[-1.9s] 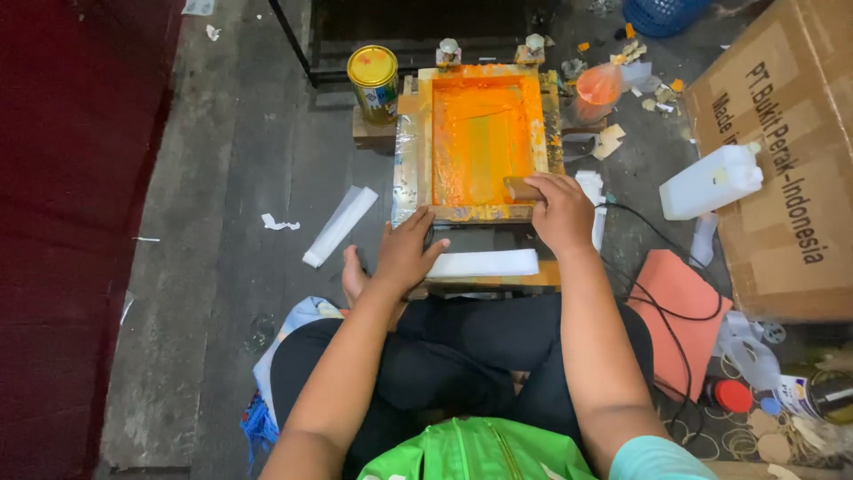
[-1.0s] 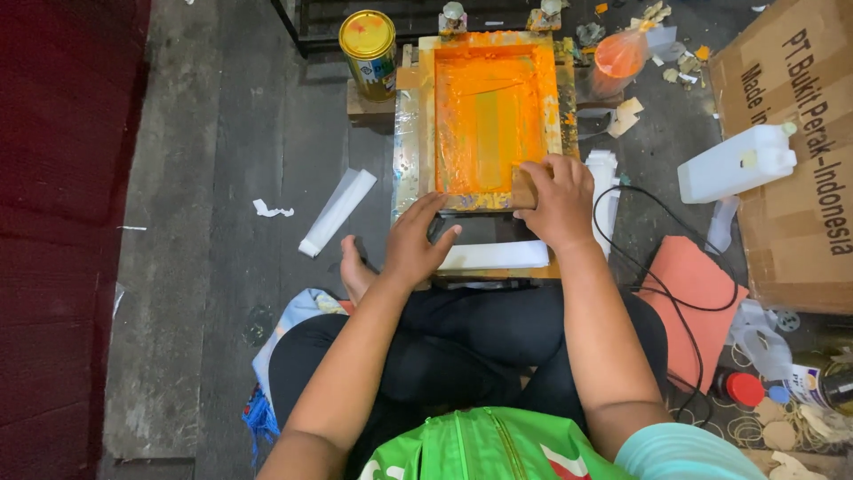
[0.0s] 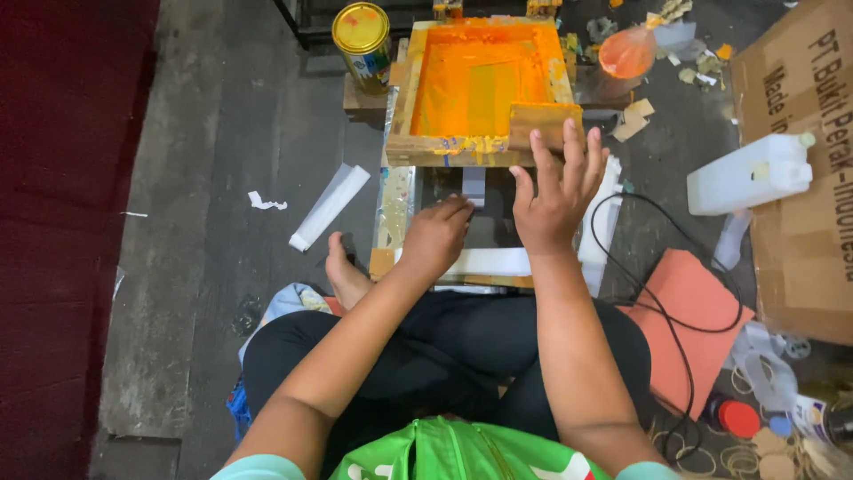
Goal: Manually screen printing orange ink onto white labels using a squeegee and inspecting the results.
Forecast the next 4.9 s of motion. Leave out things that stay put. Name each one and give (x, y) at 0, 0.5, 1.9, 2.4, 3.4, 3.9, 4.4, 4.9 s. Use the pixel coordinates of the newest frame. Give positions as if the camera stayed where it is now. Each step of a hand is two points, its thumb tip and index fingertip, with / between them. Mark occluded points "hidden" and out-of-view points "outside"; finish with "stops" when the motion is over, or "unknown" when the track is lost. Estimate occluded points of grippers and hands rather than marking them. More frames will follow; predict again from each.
wooden screen printing frame with orange ink: (482, 89) (493, 87) (472, 109) stops
wooden squeegee: (544, 127) (569, 123) (503, 174) stops
translucent white label strip: (473, 184) (471, 188) (457, 199) (483, 206) (442, 212) (399, 201) (388, 193) (405, 187)
left hand: (467, 222)/(474, 207) (461, 221)/(463, 214) (378, 210)/(378, 202) (407, 215)/(413, 212) (368, 202)/(371, 208) (324, 193)/(332, 198) (315, 188)/(318, 189) (330, 191)/(328, 187)
right hand: (512, 160)/(532, 131) (513, 161)/(535, 130) (447, 229)/(466, 162) (444, 215)/(437, 192) (448, 210)/(440, 192) (454, 202)/(448, 185) (461, 202)/(453, 189) (482, 193)/(473, 178)

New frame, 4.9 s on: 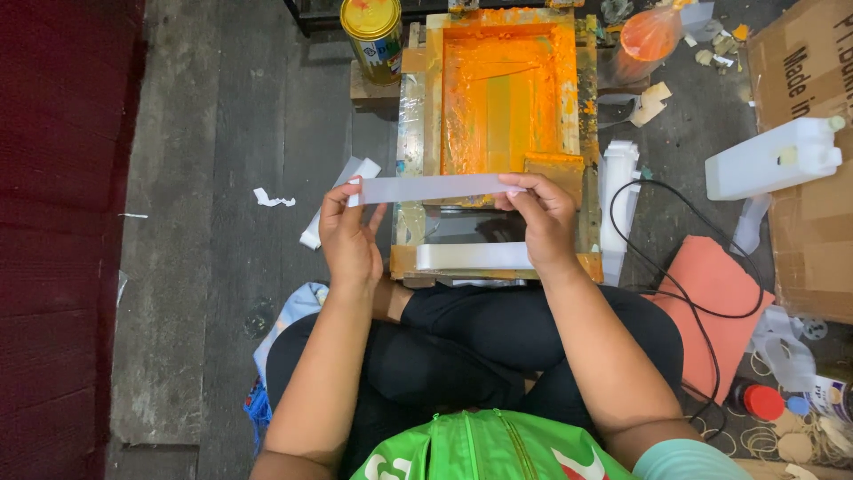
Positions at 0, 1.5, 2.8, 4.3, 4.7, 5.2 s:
translucent white label strip: (435, 188) (422, 216) (467, 185) (524, 215) (511, 213) (465, 201)
left hand: (358, 193)/(356, 189) (449, 214)/(449, 185) (386, 191)/(389, 174) (458, 222)/(460, 218) (438, 211)/(442, 213) (395, 193)/(400, 192)
right hand: (512, 193)/(504, 177) (473, 218)/(475, 204) (539, 180)/(538, 176) (472, 220)/(465, 203) (481, 216)/(473, 197) (490, 208)/(485, 193)

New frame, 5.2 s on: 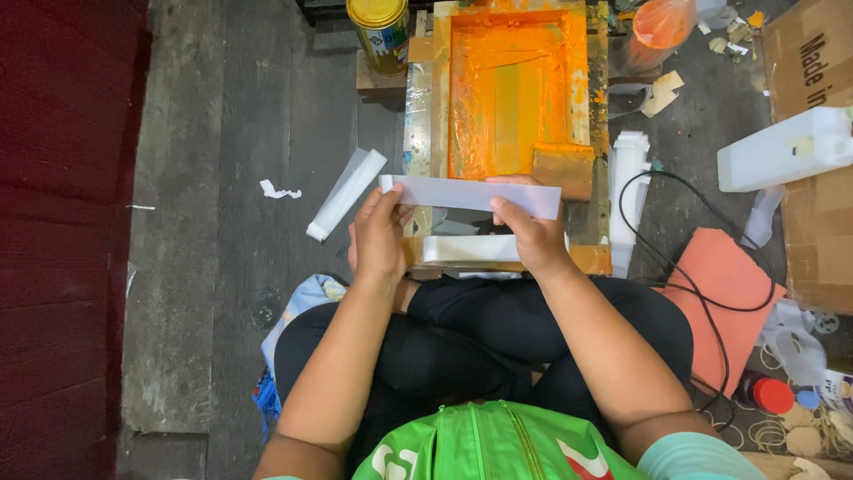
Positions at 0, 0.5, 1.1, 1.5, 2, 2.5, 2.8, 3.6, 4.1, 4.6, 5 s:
translucent white label strip: (469, 195) (449, 181) (426, 173) (360, 175) (326, 170) (346, 171) (348, 174) (348, 188) (339, 186) (344, 191) (344, 191)
left hand: (398, 187)/(404, 185) (379, 177)/(385, 177) (359, 168)/(354, 158) (296, 199)/(286, 180) (291, 207)/(304, 202) (324, 207)/(324, 209) (328, 216)/(314, 205) (328, 224)/(315, 207) (335, 205)/(299, 188) (355, 197)/(304, 153) (447, 256)/(429, 196)
right hand: (494, 202)/(489, 186) (512, 188)/(509, 184) (504, 184)/(501, 189) (429, 171)/(429, 153) (360, 130)/(356, 128) (374, 137)/(368, 136) (371, 146)/(371, 129) (377, 167)/(367, 146) (359, 163)/(349, 140) (396, 199)/(375, 165) (518, 237)/(518, 196)

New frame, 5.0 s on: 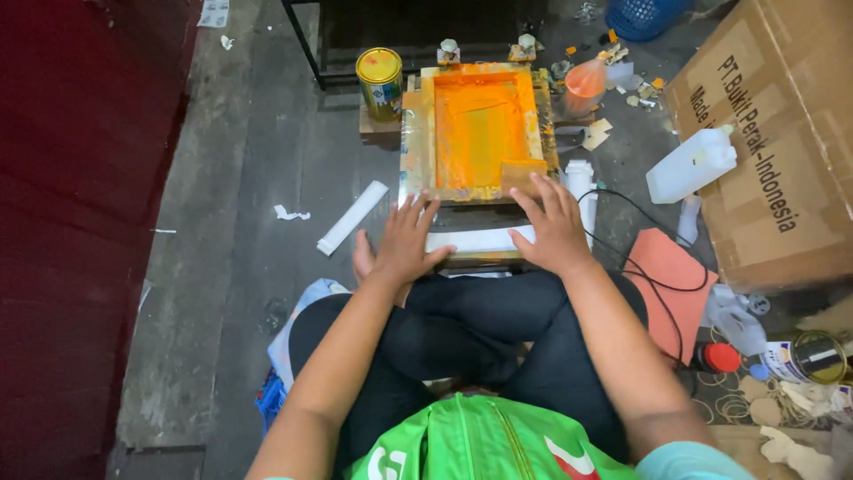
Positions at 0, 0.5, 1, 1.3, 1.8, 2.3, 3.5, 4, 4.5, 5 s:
translucent white label strip: hidden hidden hidden hidden hidden hidden (478, 235) (482, 234) (487, 191) (476, 191)
left hand: (453, 250)/(438, 198) (457, 259)/(447, 218) (453, 253)/(444, 227) (454, 253)/(446, 226) (456, 249)/(447, 226) (456, 247)/(447, 226) (457, 251)/(451, 224) (460, 246)/(450, 222) (441, 203)/(426, 174) (420, 201)/(413, 189)
right hand: (512, 230)/(510, 190) (503, 242)/(498, 210) (507, 248)/(501, 226) (510, 245)/(503, 228) (508, 246)/(505, 227) (507, 245)/(505, 227) (512, 246)/(509, 226) (514, 234)/(511, 223) (517, 186)/(531, 164) (512, 182)/(510, 169)

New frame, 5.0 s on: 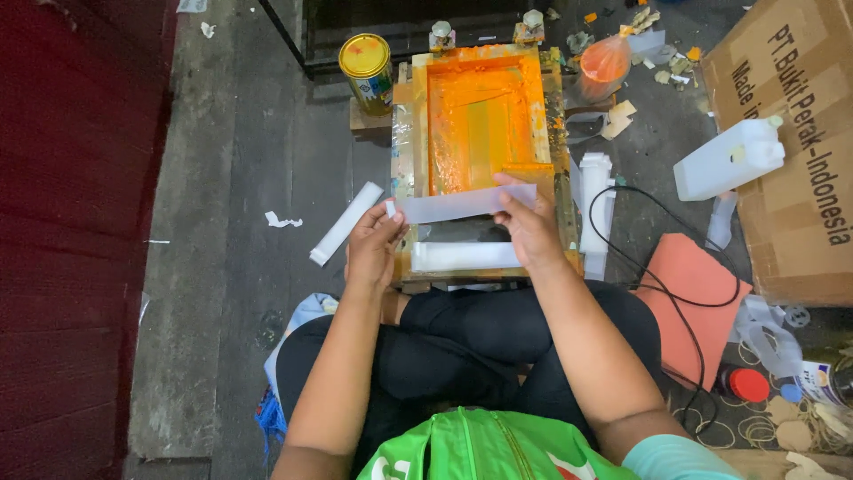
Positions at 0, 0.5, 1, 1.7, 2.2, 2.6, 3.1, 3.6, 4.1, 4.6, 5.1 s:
translucent white label strip: (461, 204) (458, 206) (497, 223) (499, 226) (482, 224) (465, 222) (445, 219) (419, 216) (412, 216) (416, 209) (408, 219)
left hand: (399, 218)/(392, 202) (395, 218)/(387, 206) (434, 232)/(427, 222) (439, 233)/(434, 227) (418, 225)/(415, 221) (404, 221)/(400, 216) (387, 216)/(384, 211) (362, 214)/(357, 208) (356, 212)/(350, 207) (347, 207)/(355, 190) (395, 217)/(413, 190)
right hand: (499, 195)/(500, 176) (481, 212)/(472, 184) (455, 228)/(444, 203) (456, 226)/(445, 209) (460, 222)/(452, 206) (462, 221)/(455, 204) (463, 219)/(458, 202) (467, 217)/(459, 206) (468, 219)/(459, 204) (476, 216)/(468, 201) (469, 222)/(460, 208)

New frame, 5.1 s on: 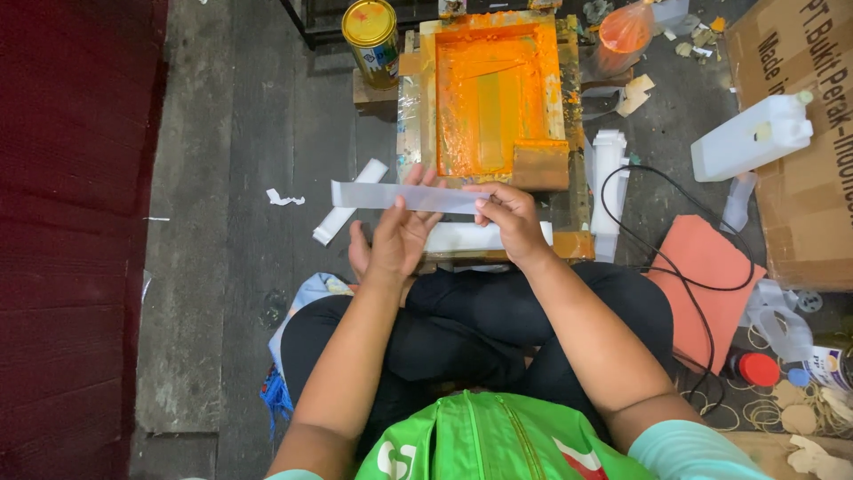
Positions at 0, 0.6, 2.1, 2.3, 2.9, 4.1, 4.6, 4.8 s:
translucent white label strip: (412, 197) (400, 214) (421, 201) (427, 197) (468, 179) (472, 175) (479, 175) (480, 177)
left hand: (398, 196)/(418, 167) (448, 216)/(448, 182) (426, 201)/(425, 180) (416, 198)/(415, 177) (397, 190)/(395, 174) (395, 197)/(390, 171) (405, 200)/(394, 174) (408, 200)/(399, 176)
right hand: (476, 202)/(467, 186) (465, 215)/(456, 201) (483, 200)/(473, 182) (493, 194)/(484, 176) (535, 171)/(529, 154) (550, 189)/(538, 160) (530, 187)/(519, 144) (514, 193)/(504, 152)

